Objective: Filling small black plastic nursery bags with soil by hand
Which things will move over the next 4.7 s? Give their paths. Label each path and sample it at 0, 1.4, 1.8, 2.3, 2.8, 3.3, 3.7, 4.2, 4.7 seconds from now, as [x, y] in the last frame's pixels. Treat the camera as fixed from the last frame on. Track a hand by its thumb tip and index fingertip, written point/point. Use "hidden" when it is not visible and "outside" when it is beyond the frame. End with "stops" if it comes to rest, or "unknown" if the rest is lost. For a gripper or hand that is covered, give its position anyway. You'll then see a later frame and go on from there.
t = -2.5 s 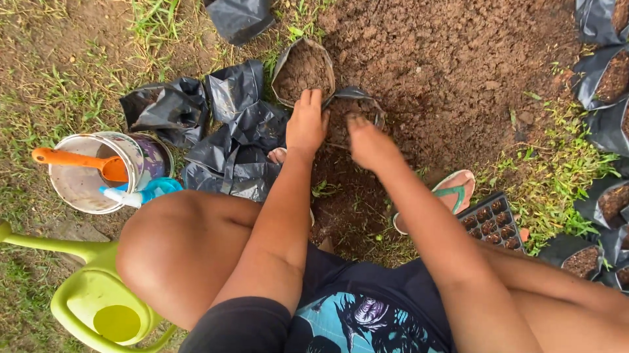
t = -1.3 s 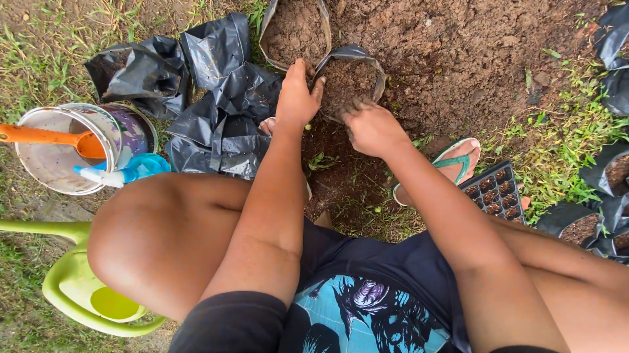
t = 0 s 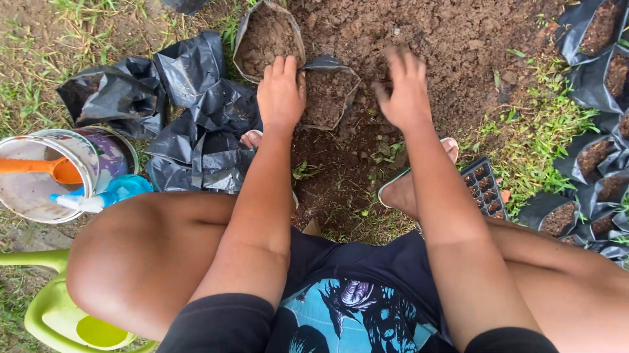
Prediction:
left hand: [301, 74]/[294, 68] [297, 76]/[293, 67] [298, 75]/[293, 70] [299, 72]/[295, 70] [298, 73]/[294, 71] [300, 74]/[296, 71] [301, 74]/[295, 74] [298, 79]/[294, 74] [302, 89]/[293, 86]
right hand: [374, 83]/[386, 47] [341, 112]/[331, 96] [348, 93]/[342, 82] [352, 82]/[330, 73] [347, 83]/[336, 78] [341, 122]/[319, 102] [353, 117]/[334, 111] [334, 126]/[317, 106] [349, 105]/[364, 110]

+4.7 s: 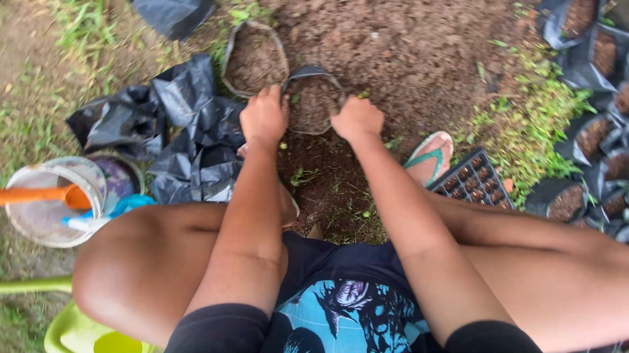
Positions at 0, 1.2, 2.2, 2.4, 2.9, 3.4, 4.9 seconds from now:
black plastic nursery bag: [218, 122] [218, 122] [220, 125] [185, 109] [226, 70] [360, 34] [295, 54]
left hand: [287, 99]/[278, 98] [239, 78]/[224, 81] [191, 122]/[187, 123] [147, 105]/[147, 109] [114, 22]/[135, 21] [336, 121]/[269, 42] [200, 65]/[205, 29]
right hand: [332, 110]/[349, 113] [398, 90]/[433, 71] [384, 82]/[394, 52] [361, 81]/[357, 55] [338, 147]/[334, 87] [417, 84]/[400, 88] [377, 80]/[385, 74]

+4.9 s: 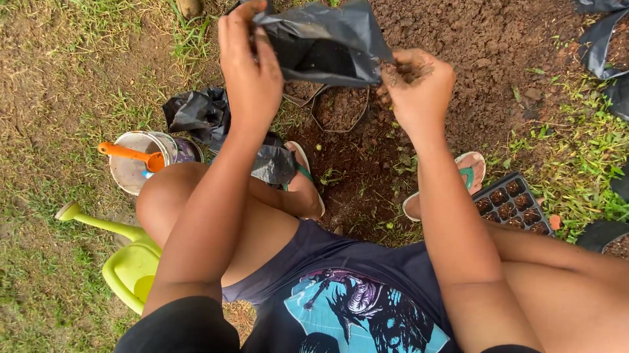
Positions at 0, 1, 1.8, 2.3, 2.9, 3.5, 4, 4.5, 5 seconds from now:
black plastic nursery bag: [322, 45] [343, 109] [334, 82] [338, 80] [340, 81] [336, 80] [336, 77] [333, 78] [327, 73]
left hand: [254, 31]/[260, 8] [321, 87]/[314, 81] [304, 64]/[301, 57] [306, 64]/[303, 54] [307, 62]/[307, 53] [303, 62]/[304, 47] [303, 57]/[306, 45] [302, 54]/[300, 46] [293, 52]/[292, 36]
right hand: [381, 66]/[386, 61] [448, 70]/[474, 51] [385, 140]/[368, 130] [448, 66]/[455, 57] [386, 130]/[425, 105] [404, 124]/[418, 104] [455, 49]/[460, 41] [382, 121]/[398, 92] [407, 105]/[411, 102]

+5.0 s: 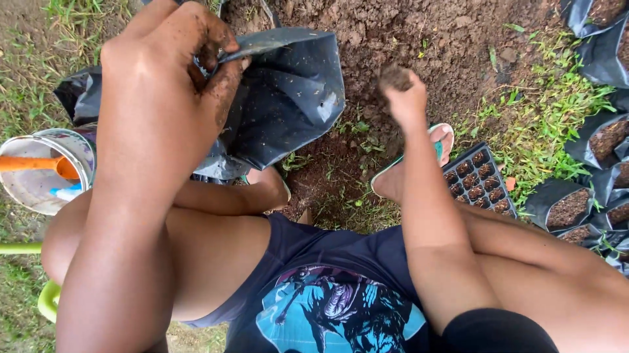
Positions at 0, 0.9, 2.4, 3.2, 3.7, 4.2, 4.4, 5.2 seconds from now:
black plastic nursery bag: [285, 96] [309, 66] [367, 76] [359, 71] [358, 69] [353, 68] [351, 69] [360, 77]
left hand: [228, 70]/[222, 52] [261, 51]/[261, 40] [316, 57]/[326, 47] [319, 46]/[322, 39] [316, 47]/[323, 37] [311, 48]/[317, 39] [307, 50]/[312, 40] [336, 64]/[345, 44]
right hand: [382, 83]/[387, 79] [430, 12]/outside [412, 41]/[442, 21] [393, 17]/outside outside outside [391, 17]/outside [487, 5]/outside

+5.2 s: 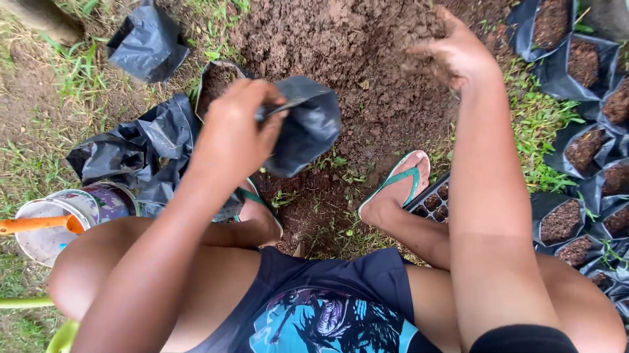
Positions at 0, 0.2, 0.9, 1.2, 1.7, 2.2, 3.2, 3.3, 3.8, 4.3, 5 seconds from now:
black plastic nursery bag: [300, 125] [353, 128] [359, 140] [361, 140] [355, 148] [346, 143] [346, 143] [346, 143] [348, 144] [352, 140] [347, 135]
left hand: [275, 117]/[278, 102] [321, 121]/[321, 113] [323, 141]/[324, 137] [338, 145]/[329, 138] [333, 142]/[322, 131] [285, 212]/[294, 171] [263, 256]/[287, 180] [265, 254]/[290, 178] [326, 165]/[308, 163] [319, 147]/[320, 151] [318, 136]/[314, 139]
right hand: [412, 52]/[440, 8] [435, 98]/[428, 42] [362, 147]/[369, 140] [354, 162]/[351, 139] [362, 132]/[357, 126] [316, 61]/[351, 10] [363, 153]/[359, 136] [360, 146]/[355, 126] [337, 170]/[330, 164] [368, 132]/[382, 106] [346, 153]/[338, 134]

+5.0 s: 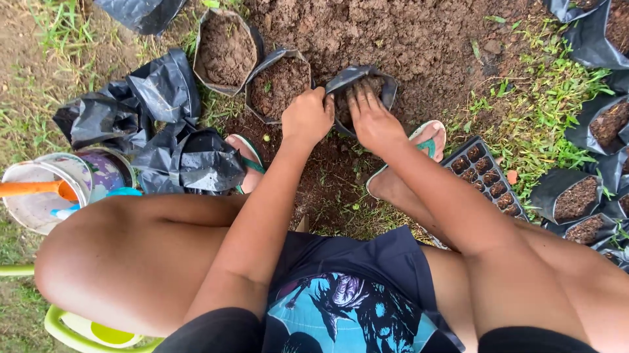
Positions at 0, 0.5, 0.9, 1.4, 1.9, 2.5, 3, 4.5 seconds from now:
black plastic nursery bag: [360, 98] [354, 100] [352, 97] [357, 93] [358, 102] [356, 100] [357, 97] [345, 113]
left hand: [328, 98]/[323, 103] [332, 106]/[317, 100] [333, 95]/[321, 85] [338, 85]/[321, 73] [331, 78]/[327, 80] [326, 82]/[326, 78] [329, 102]/[315, 86] [315, 101]/[309, 100]
right hand: [358, 119]/[350, 97] [363, 103]/[366, 101] [318, 38]/outside [395, 2]/outside [364, 73]/[378, 66] [346, 129]/[336, 106] [343, 121]/[338, 110] [350, 137]/[338, 137]

